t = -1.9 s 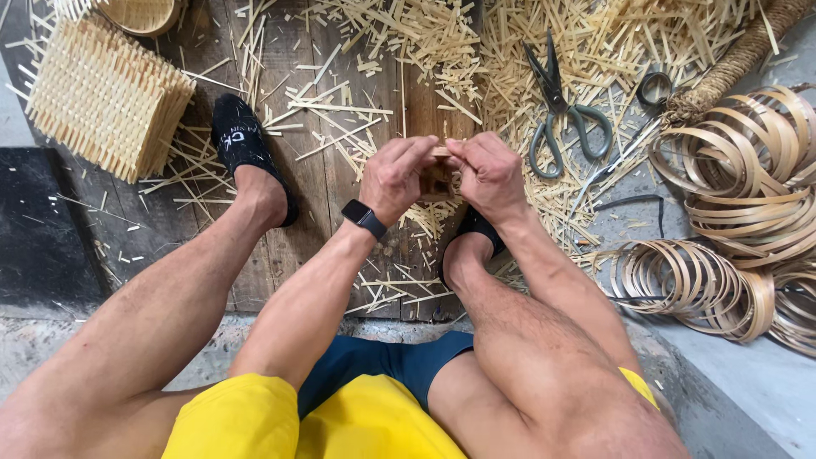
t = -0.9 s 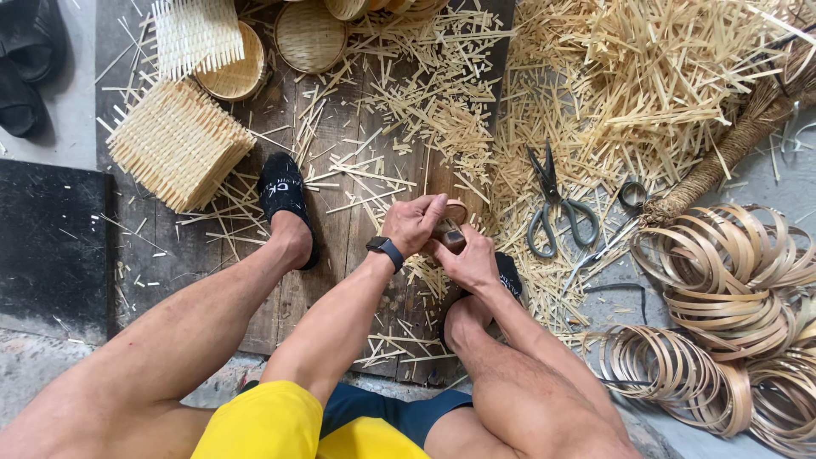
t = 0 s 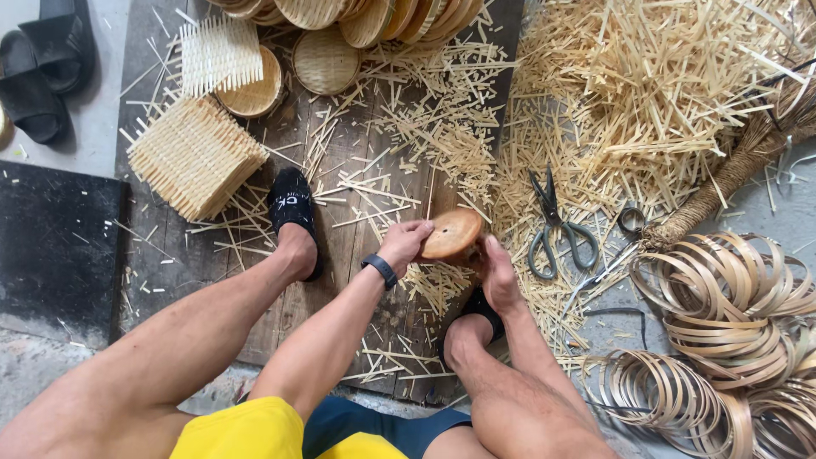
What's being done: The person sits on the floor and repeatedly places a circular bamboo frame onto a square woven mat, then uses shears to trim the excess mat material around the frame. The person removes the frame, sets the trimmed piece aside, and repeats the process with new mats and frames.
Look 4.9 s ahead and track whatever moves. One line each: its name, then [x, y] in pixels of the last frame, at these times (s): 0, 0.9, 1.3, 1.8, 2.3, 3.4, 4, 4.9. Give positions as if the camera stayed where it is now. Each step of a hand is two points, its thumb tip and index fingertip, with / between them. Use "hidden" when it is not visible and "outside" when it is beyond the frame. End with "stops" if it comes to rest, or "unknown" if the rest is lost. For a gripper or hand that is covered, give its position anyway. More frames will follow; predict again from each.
round wooden mold with block handle: [455, 238] [428, 231] [428, 231] hidden hidden hidden hidden hidden
woven bamboo mat: [189, 154] [184, 143] [383, 176] [434, 230] [431, 238] stops
circular bamboo frame: hidden hidden hidden hidden hidden [596, 283] [618, 290] [420, 331]
circular bamboo frame: hidden hidden hidden hidden hidden hidden [605, 290] [588, 267]
circular bamboo frame: hidden hidden hidden hidden hidden hidden [625, 289] [608, 281]
left hand: [432, 219]/[438, 223] [175, 164]/[179, 149] [377, 224]/[399, 195] [404, 232]/[397, 225] [388, 242]/[377, 222] [347, 219]/[342, 211] [345, 211]/[337, 201] [399, 206]/[411, 257]
right hand: [484, 244]/[466, 234] [467, 248]/[460, 255] [492, 245]/[475, 237] [461, 243]/[470, 240] [477, 260]/[491, 252] [616, 300]/[646, 314] [591, 296]/[597, 299] [392, 272]/[411, 271]

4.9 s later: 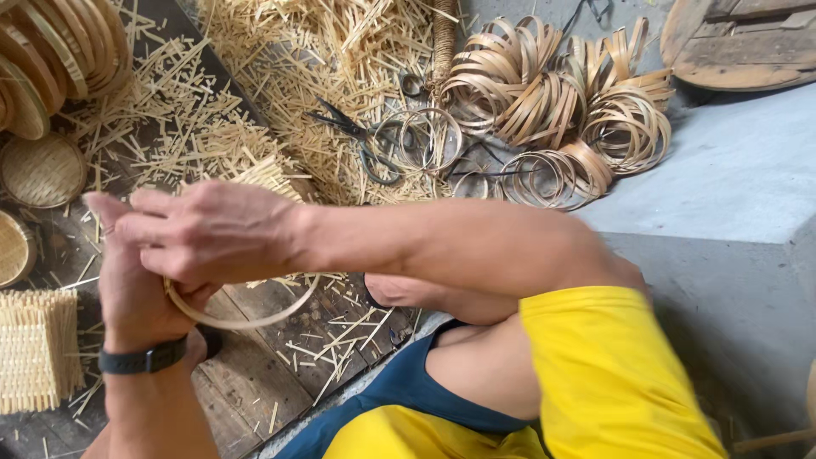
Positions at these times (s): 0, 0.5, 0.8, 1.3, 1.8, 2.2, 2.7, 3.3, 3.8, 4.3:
woven bamboo mat: [270, 186] [270, 186] [270, 186] [270, 186] [270, 186] [270, 186] [270, 186] [270, 186] [270, 186] [206, 202]
circular bamboo frame: [242, 280] [190, 233] [197, 192] [234, 212] [267, 213] [265, 207] stops
left hand: [92, 202]/[170, 234] [126, 202]/[179, 223] [95, 187]/[123, 193] [177, 178]/[171, 207] [222, 219]/[217, 217] [224, 219]/[220, 218] [225, 215]/[219, 214] [227, 217]/[220, 217] [230, 218]/[222, 216] [237, 167]/[238, 165]
right hand: [159, 258]/[175, 243] [176, 232]/[167, 220] [239, 127]/[227, 153] [228, 157]/[262, 177] [283, 180]/[282, 174] [289, 179]/[287, 173] [289, 178]/[287, 173] [286, 180]/[284, 172] [281, 177]/[283, 171] [274, 238]/[282, 247]

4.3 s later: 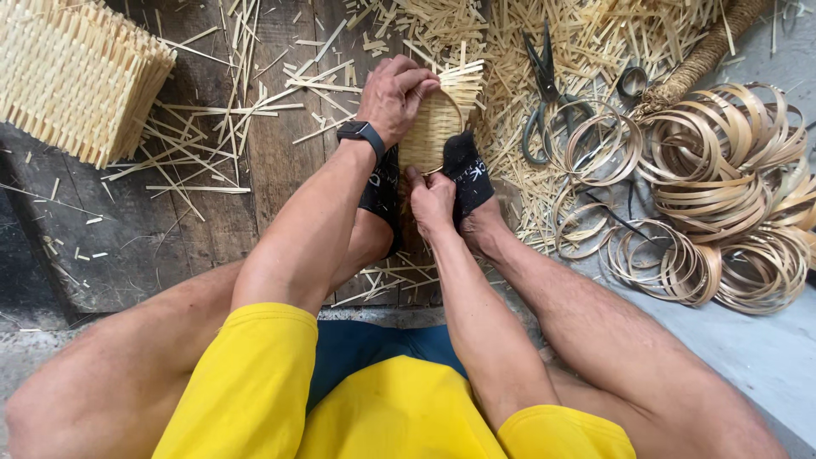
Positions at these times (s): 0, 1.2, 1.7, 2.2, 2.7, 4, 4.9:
round wooden mold with block handle: hidden hidden [430, 137] [431, 115] [426, 117] [442, 116] [437, 123]
woven bamboo mat: [432, 125] [441, 139] [442, 134] [443, 106] [441, 108] [453, 109] [448, 114]
circular bamboo frame: [428, 130] [429, 133] [429, 137] [430, 116] [426, 117] [442, 116] [437, 123]
large metal shears: [551, 99] [551, 99] [551, 99] [551, 99] [539, 126] [505, 115] [488, 113]
circular bamboo frame: [584, 138] [584, 138] [584, 138] [620, 93] [628, 87] stops
circular bamboo frame: [603, 149] [603, 149] [603, 149] [625, 150] stops
left hand: [440, 77]/[439, 72] [434, 110]/[440, 84] [432, 184]/[436, 164] [428, 146]/[445, 102] [414, 144]/[440, 105] [454, 147]/[443, 102] [423, 142]/[440, 100]
right hand: [405, 160]/[404, 171] [678, 121]/[700, 112] [552, 161]/[566, 148] [538, 146]/[582, 113] [525, 171]/[529, 157] [512, 131]/[535, 121] [505, 136]/[526, 118]

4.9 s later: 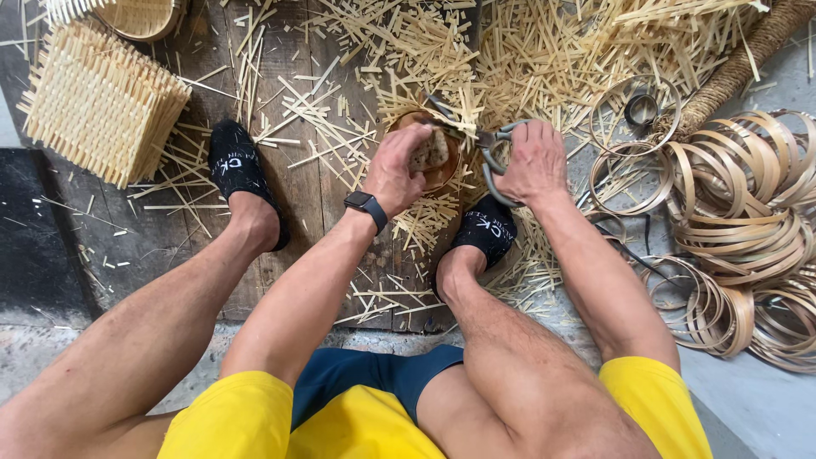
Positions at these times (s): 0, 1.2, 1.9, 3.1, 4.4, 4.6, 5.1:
round wooden mold with block handle: [425, 150] [418, 153] [415, 153] [413, 137] [442, 181] [444, 158] [433, 167]
circular bamboo frame: [425, 150] [416, 153] [414, 153] [412, 136] [440, 179] [438, 164] [431, 168]
large metal shears: [485, 140] [486, 143] [487, 142] [542, 196] [533, 89] stops
left hand: [413, 169]/[426, 129] [409, 186]/[440, 173] [406, 178]/[430, 140] [442, 164]/[398, 113] [443, 132]/[440, 126] [416, 122]/[415, 121] [405, 175]/[409, 175]
right hand: [505, 164]/[525, 146] [501, 166]/[522, 140] [511, 151]/[525, 149] [537, 216]/[545, 206] [465, 165]/[469, 159] [474, 166]/[470, 167] [464, 170]/[468, 177]

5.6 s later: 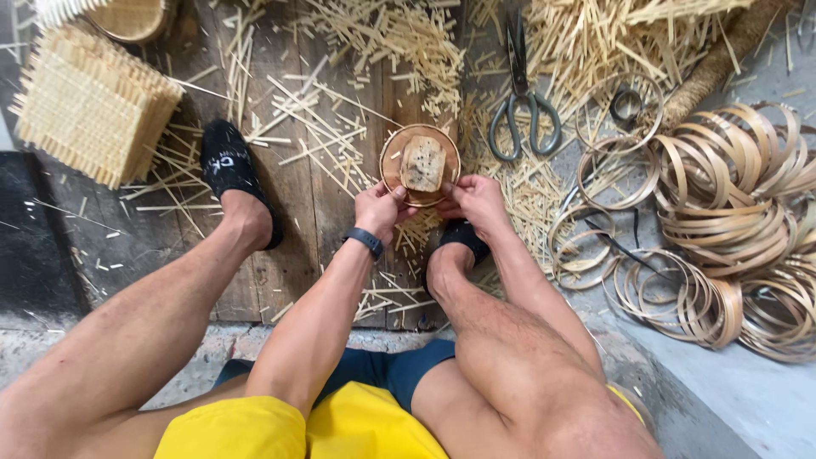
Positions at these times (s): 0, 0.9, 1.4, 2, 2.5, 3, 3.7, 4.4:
round wooden mold with block handle: [421, 164] [444, 163] [462, 147] [402, 131] [399, 131] [399, 131] [399, 131] hidden
woven bamboo mat: hidden [387, 139] outside stops
circular bamboo frame: [420, 166] [387, 139] outside stops
woven bamboo mat: [87, 108] [87, 108] [87, 108] [87, 108] [62, 76] [103, 88] [73, 112] [398, 139]
woven bamboo mat: hidden hidden hidden hidden hidden hidden [119, 182] [159, 250]
left hand: [401, 182]/[405, 178] [380, 79]/[384, 100] outside [315, 84]/[293, 55] [112, 115]/[78, 82] [100, 73]/[100, 76] [36, 41]/[45, 41] [364, 150]/[338, 125]
right hand: [448, 178]/[450, 182] [468, 153]/[445, 144] [494, 144]/[459, 136] [420, 133]/[418, 134] [450, 152]/[441, 157] [454, 149]/[442, 152] [461, 153]/[449, 157] [434, 149]/[441, 142]

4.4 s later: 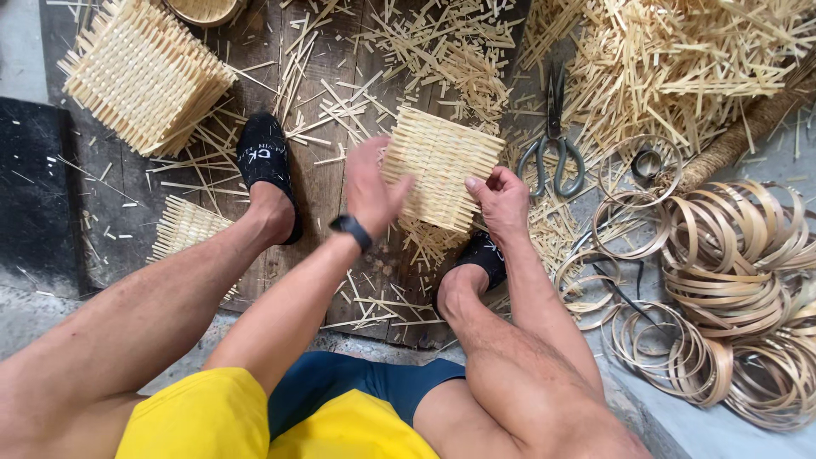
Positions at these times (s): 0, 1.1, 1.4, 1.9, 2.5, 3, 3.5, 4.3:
woven bamboo mat: [441, 168] [440, 185] stops
circular bamboo frame: [637, 170] [589, 157] [518, 212] [473, 276] [458, 152] [442, 203] [439, 182] [434, 176]
left hand: [404, 172]/[385, 145] [454, 139]/[446, 100] [495, 154]/[507, 139] [431, 107]/[447, 204] [386, 98]/[430, 142] [409, 121]/[407, 140] [386, 111]/[383, 130] [399, 162]/[396, 153]
right hand: [468, 182]/[474, 176] [591, 192]/[590, 185] [594, 219]/[613, 176] [447, 226]/[448, 211] [482, 149]/[501, 132] [522, 149]/[499, 186] [499, 170]/[498, 157] [469, 177]/[474, 166]

